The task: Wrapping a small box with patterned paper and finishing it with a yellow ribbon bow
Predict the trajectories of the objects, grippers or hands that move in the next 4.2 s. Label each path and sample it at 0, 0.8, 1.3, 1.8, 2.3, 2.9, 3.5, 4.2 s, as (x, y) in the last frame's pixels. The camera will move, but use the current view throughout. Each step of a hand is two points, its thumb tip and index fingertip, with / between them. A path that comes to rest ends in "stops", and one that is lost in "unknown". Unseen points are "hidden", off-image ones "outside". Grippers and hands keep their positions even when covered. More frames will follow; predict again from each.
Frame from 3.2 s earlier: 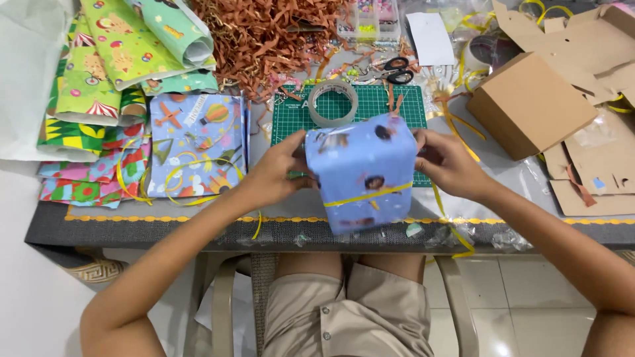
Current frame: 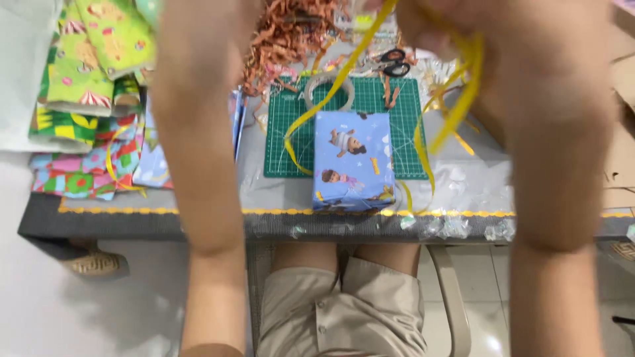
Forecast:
long yellow ribbon: (427, 25) outside outside outside (410, 7) (417, 3) (412, 16) (398, 20)
left hand: (387, 52)/(371, 100) (405, 13)/(393, 25) outside outside (327, 65)/(360, 84) outside/(385, 6) (416, 30)/(397, 34) (403, 21)/(379, 27)
right hand: (424, 1)/(444, 25) (403, 1)/outside (392, 3)/(385, 6) outside/(390, 5) outside outside outside (411, 0)/(403, 10)

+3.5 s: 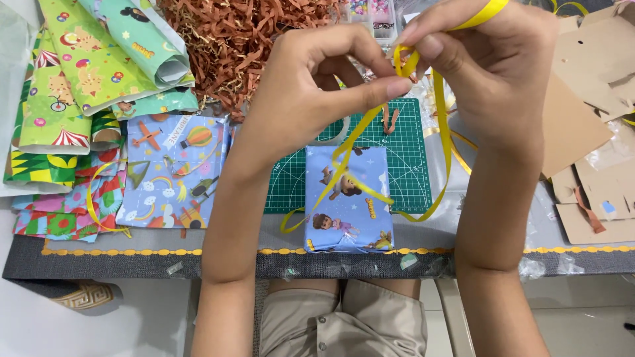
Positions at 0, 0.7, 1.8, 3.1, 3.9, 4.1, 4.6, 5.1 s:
long yellow ribbon: (405, 64) (388, 69) (384, 15) (357, 181) (351, 192) (356, 186) (355, 190) (355, 177)
left hand: (409, 87)/(387, 88) (394, 72)/(366, 78) (376, 38)/(345, 55) (161, 159)/(159, 160) (291, 184)/(287, 164) (315, 187)/(311, 169) (305, 189)/(313, 174) (305, 185)/(311, 171)
right hand: (421, 33)/(410, 37) (404, 48)/(395, 55) (413, 13)/(408, 12) (610, 117)/(595, 122) (451, 188)/(445, 166) (398, 197)/(397, 197) (404, 199)/(404, 199) (413, 178)/(403, 176)

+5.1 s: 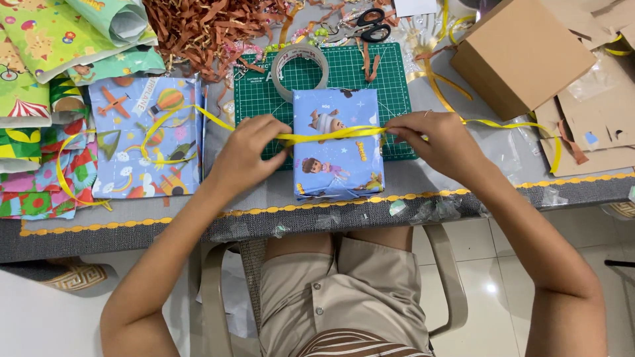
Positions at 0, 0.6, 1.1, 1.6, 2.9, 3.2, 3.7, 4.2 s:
box wrapped in blue cartoon paper: (337, 144) (337, 144) (337, 144) (340, 146) (327, 153) (327, 154) (329, 152) (334, 167)
long yellow ribbon: (337, 135) (339, 137) (333, 137) (333, 140) (326, 148) (330, 149) (333, 149) (357, 167)
left hand: (286, 150)/(290, 133) (280, 133)/(283, 132) (282, 125)/(280, 126) (302, 126)/(301, 129) (268, 160)/(267, 168) (267, 162)/(269, 171) (272, 158)/(274, 163) (265, 194)/(259, 195)
right hand: (397, 131)/(387, 130) (405, 133)/(403, 141) (396, 137)/(400, 147) (396, 138)/(399, 146) (387, 150)/(388, 167) (398, 138)/(406, 153) (387, 141)/(384, 153) (394, 179)/(393, 186)

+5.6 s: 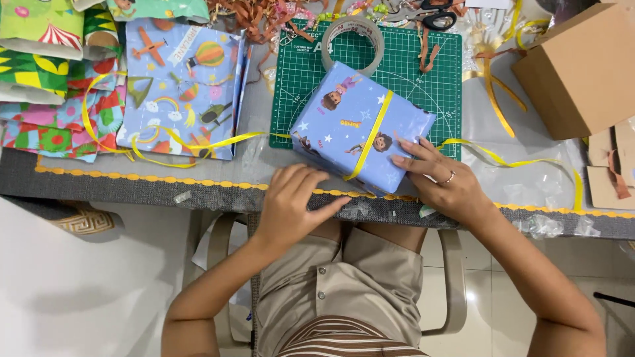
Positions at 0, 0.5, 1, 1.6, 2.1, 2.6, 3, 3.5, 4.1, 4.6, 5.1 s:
long yellow ribbon: (372, 137) (371, 136) (363, 130) (358, 120) (360, 121) (362, 121) (366, 129) (359, 127) (380, 132) (383, 137) (385, 131)
left hand: (347, 202)/(330, 180) (343, 178)/(340, 178) (338, 175)/(336, 173) (329, 164)/(331, 160) (327, 168)/(321, 152) (333, 182)/(328, 155) (332, 183)/(338, 168) (298, 161)/(297, 145) (215, 121)/(225, 122) (337, 194)/(300, 150) (365, 194)/(341, 158)
right hand: (412, 169)/(405, 175) (410, 169)/(405, 175) (378, 197)/(402, 184) (386, 177)/(416, 182) (394, 172)/(429, 184) (393, 174)/(430, 185) (395, 175)/(430, 184) (397, 174)/(425, 181) stops

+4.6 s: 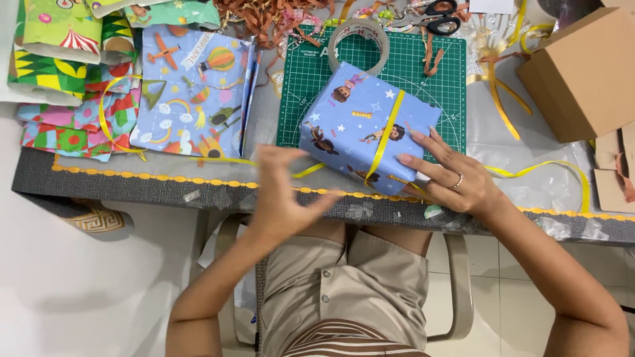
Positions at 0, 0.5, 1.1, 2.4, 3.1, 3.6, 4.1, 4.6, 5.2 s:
long yellow ribbon: (386, 137) (387, 131) (386, 133) (384, 134) (383, 130) (367, 156) (368, 159) (377, 164) (378, 160)
left hand: (340, 192)/(304, 148) (368, 194)/(344, 157) (358, 180)/(337, 149) (264, 138)/(261, 124) (238, 113)/(221, 89) (360, 172)/(347, 166) (367, 173)/(357, 171) (362, 174)/(366, 172) (362, 172)/(360, 166)
right hand: (399, 180)/(421, 180) (399, 177)/(424, 181) (393, 180)/(423, 186) (433, 155)/(466, 164) (459, 106)/(473, 96) (368, 146)/(375, 142) (360, 141)/(372, 146) (339, 151)/(360, 162) (341, 144)/(364, 154)

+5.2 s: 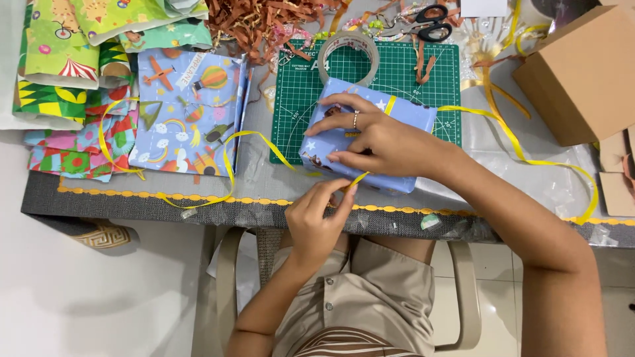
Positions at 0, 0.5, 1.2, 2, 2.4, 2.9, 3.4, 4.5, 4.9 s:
box wrapped in blue cartoon paper: (368, 136) (368, 137) (364, 136) (359, 142) (360, 135) (360, 135) (360, 135) (364, 122) (366, 122)
long yellow ribbon: (361, 177) (361, 185) (361, 144) (361, 144) (361, 144) (354, 144) (362, 143) (367, 123) (369, 123)
left hand: (351, 186)/(348, 180) (350, 193)/(357, 202) (309, 172)/(313, 164) (370, 98)/(381, 58) (289, 178)/(286, 141) (281, 151)/(279, 155) (262, 152)/(252, 150) (330, 135)/(295, 136) (316, 114)/(291, 125)
right hand: (327, 160)/(352, 168) (329, 158)/(352, 167) (410, 119)/(398, 101) (380, 153)/(418, 75) (429, 158)/(425, 138) (422, 170)/(432, 157) (428, 171)/(435, 169) (441, 137)/(443, 134) (461, 115)/(462, 130)

